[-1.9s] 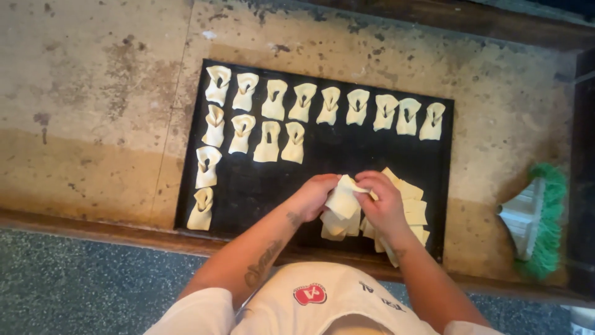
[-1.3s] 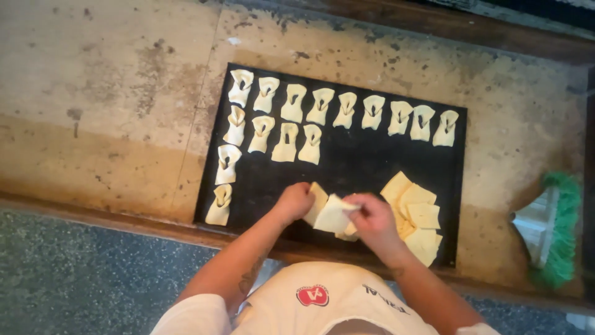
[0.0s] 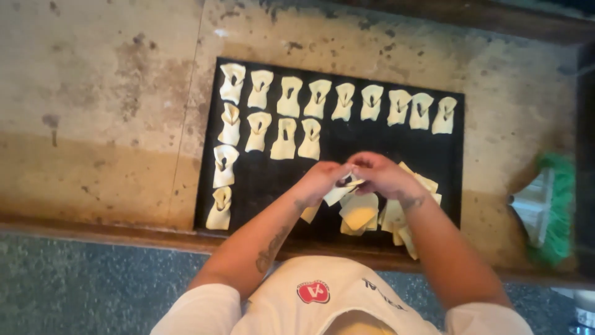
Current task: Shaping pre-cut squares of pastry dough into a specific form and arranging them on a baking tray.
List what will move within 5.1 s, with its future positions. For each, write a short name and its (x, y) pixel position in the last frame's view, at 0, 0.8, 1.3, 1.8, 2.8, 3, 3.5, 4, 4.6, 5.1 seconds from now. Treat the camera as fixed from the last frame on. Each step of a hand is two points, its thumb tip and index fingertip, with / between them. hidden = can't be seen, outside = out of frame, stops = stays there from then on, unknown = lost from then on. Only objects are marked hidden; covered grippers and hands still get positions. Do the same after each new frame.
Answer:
pastry dough piece: (342, 188) (337, 141) stops
pastry dough piece: (311, 212) (318, 194) (323, 181) (338, 172) (369, 157) (368, 158) (366, 140) stops
pastry dough piece: hidden hidden hidden hidden hidden hidden (360, 211) (367, 205) (370, 187) (377, 180)
left hand: (354, 164)/(349, 179) (316, 178)/(315, 173) (327, 189)/(323, 176) (334, 162)/(340, 163) (369, 183)/(358, 160) (354, 173)/(355, 169) (356, 183)/(355, 180) (362, 210)/(359, 202) (370, 183)/(369, 175) (378, 188)/(374, 180)
right hand: (350, 168)/(348, 166) (349, 134)/(356, 132) (328, 190)/(326, 178) (340, 172)/(349, 157) (379, 145)/(379, 140) (375, 145)/(377, 139) (379, 146)/(381, 146) (377, 200)/(381, 191) (368, 203)/(378, 170) (384, 183)/(396, 158)

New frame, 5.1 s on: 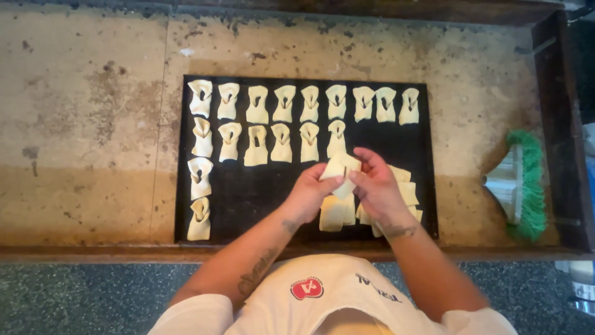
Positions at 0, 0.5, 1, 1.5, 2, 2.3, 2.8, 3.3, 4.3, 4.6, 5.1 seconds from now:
pastry dough piece: (341, 173) (339, 168) (345, 174) (363, 166) (365, 134) stops
pastry dough piece: hidden hidden hidden hidden hidden (374, 170) (375, 174) (380, 161) (377, 151) (378, 149) (389, 168)
left hand: (345, 181)/(342, 174) (338, 159)/(339, 160) (351, 167)/(344, 170) (370, 156)/(363, 169) (359, 153)/(355, 153) (356, 151)/(356, 151) (358, 185)/(358, 179) (374, 156)/(376, 159) (377, 152)/(372, 147) (376, 144)/(374, 144) (384, 151)/(382, 148)
right hand: (349, 175)/(358, 150) (341, 176)/(354, 153) (346, 195)/(348, 192) (365, 162)/(361, 158) (368, 134)/(374, 131) (370, 129)/(370, 124) (374, 175)/(381, 170) (385, 163)/(391, 138) (388, 148)/(386, 135) (384, 149)/(392, 130) (399, 170)/(381, 167)

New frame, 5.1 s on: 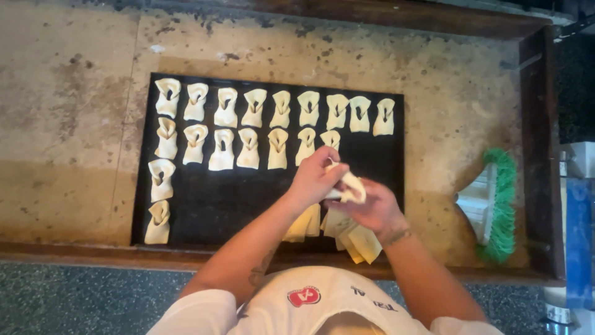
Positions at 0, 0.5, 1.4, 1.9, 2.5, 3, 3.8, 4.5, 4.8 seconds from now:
pastry dough piece: (347, 185) (362, 166) (358, 153) (357, 147) (356, 153) stops
pastry dough piece: hidden hidden hidden (366, 187) (370, 203) (374, 186) (374, 188) (380, 155) (381, 157)
left hand: (345, 167)/(344, 163) (368, 181)/(356, 168) (356, 145)/(353, 134) (357, 160)/(361, 159) (363, 200)/(370, 189) (369, 176)/(371, 184) (381, 184)/(370, 191) (377, 174)/(377, 172) (354, 178)/(354, 179)
right hand: (356, 189)/(340, 183) (368, 149)/(366, 150) (367, 120)/(367, 116) (362, 145)/(364, 145) (376, 211)/(382, 203) (381, 191)/(388, 178) (382, 183)/(378, 175) (386, 142)/(386, 141) (389, 153)/(392, 150)

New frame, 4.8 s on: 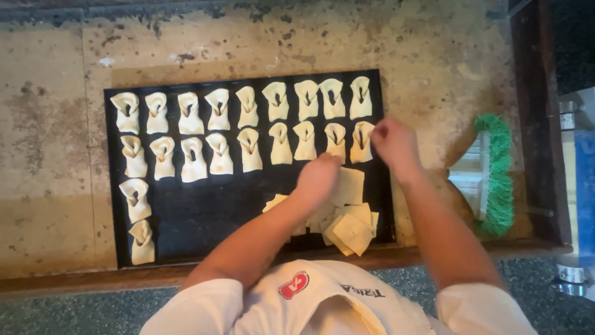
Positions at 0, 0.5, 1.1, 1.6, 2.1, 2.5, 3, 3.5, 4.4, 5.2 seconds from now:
pastry dough piece: hidden (344, 187) (265, 197) (188, 222) (155, 244) (169, 211) (150, 204) stops
pastry dough piece: hidden hidden hidden hidden hidden hidden (273, 221) (273, 221) (207, 217) (147, 215)
left hand: (336, 170)/(336, 171) (335, 190)/(330, 178) (266, 188)/(270, 191) (205, 219)/(201, 223) (170, 219)/(178, 235) (187, 237)/(177, 218) (165, 227)/(165, 209) (201, 234)/(199, 221) (204, 213)/(206, 206) (142, 206)/(151, 203)
right hand: (371, 138)/(374, 134) (349, 188)/(353, 179) (279, 197)/(284, 176) (217, 218)/(213, 213) (186, 223)/(191, 218) (183, 198)/(201, 188) (180, 202)/(188, 196) (289, 224)/(294, 205) (225, 217)/(229, 198) (154, 221)/(166, 181)

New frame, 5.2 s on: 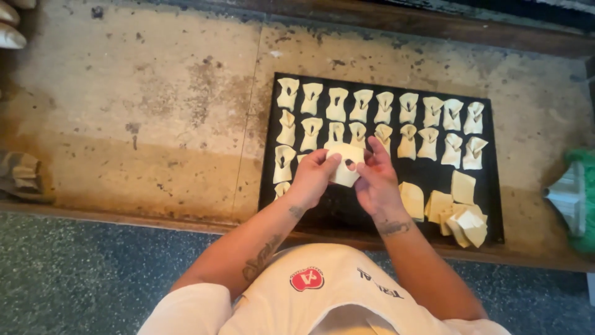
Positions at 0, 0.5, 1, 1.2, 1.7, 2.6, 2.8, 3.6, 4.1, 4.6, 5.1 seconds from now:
pastry dough piece: (302, 159) (302, 159) (302, 159) (302, 159) (302, 159) (307, 170) stops
pastry dough piece: (344, 163) (334, 177) (323, 196) (328, 192) (323, 193) (307, 210) (307, 210) (307, 202) (307, 192) stops
pastry dough piece: hidden hidden hidden hidden hidden (410, 201) (410, 201) (404, 198) (400, 194) (361, 188) (345, 169)
left hand: (340, 155)/(341, 156) (335, 159)/(335, 167) (329, 191)/(325, 195) (332, 196)/(324, 193) (312, 214)/(312, 212) (297, 187)/(297, 188) (299, 193)/(298, 192) (307, 217)/(305, 211) (348, 211)/(347, 191) (356, 182)/(358, 179) (338, 170)/(344, 173)
right hand: (351, 168)/(370, 136) (343, 179)/(334, 170) (330, 180)/(326, 187) (327, 174)/(328, 176) (326, 177)/(335, 175) (316, 163)/(316, 171) (319, 165)/(319, 175) (402, 187)/(400, 180) (405, 199)/(408, 187) (361, 195)/(370, 166) (346, 182)/(357, 168)

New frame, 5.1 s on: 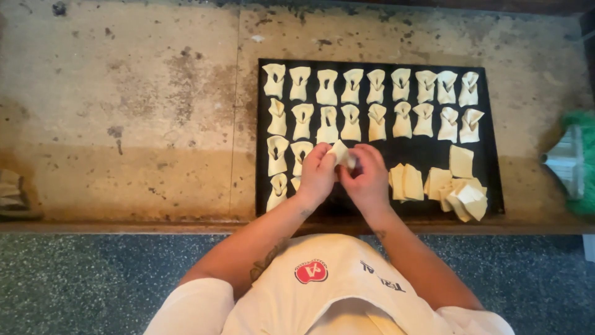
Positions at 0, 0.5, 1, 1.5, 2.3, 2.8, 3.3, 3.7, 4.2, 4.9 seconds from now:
pastry dough piece: (339, 155) (341, 179) (333, 159) (332, 159) (338, 150) stops
pastry dough piece: hidden hidden hidden hidden (400, 173) (377, 149) (370, 154) (353, 144) (347, 171) (347, 171)
left hand: (332, 156)/(338, 158) (346, 168)/(340, 179) (334, 182)/(326, 169) (326, 182)/(325, 179) (396, 180)/(392, 163) (379, 151)/(379, 146) (371, 157)/(370, 151) (355, 137)/(359, 137) (363, 150)/(353, 158) (355, 171)/(349, 159)
right hand: (341, 168)/(351, 152) (334, 191)/(334, 179) (337, 151)/(345, 147) (384, 160)/(386, 154) (410, 161)/(409, 154) (382, 161)/(387, 140) (375, 154)/(380, 137) (360, 147)/(368, 131) (348, 180)/(341, 168) (355, 156)/(352, 158)

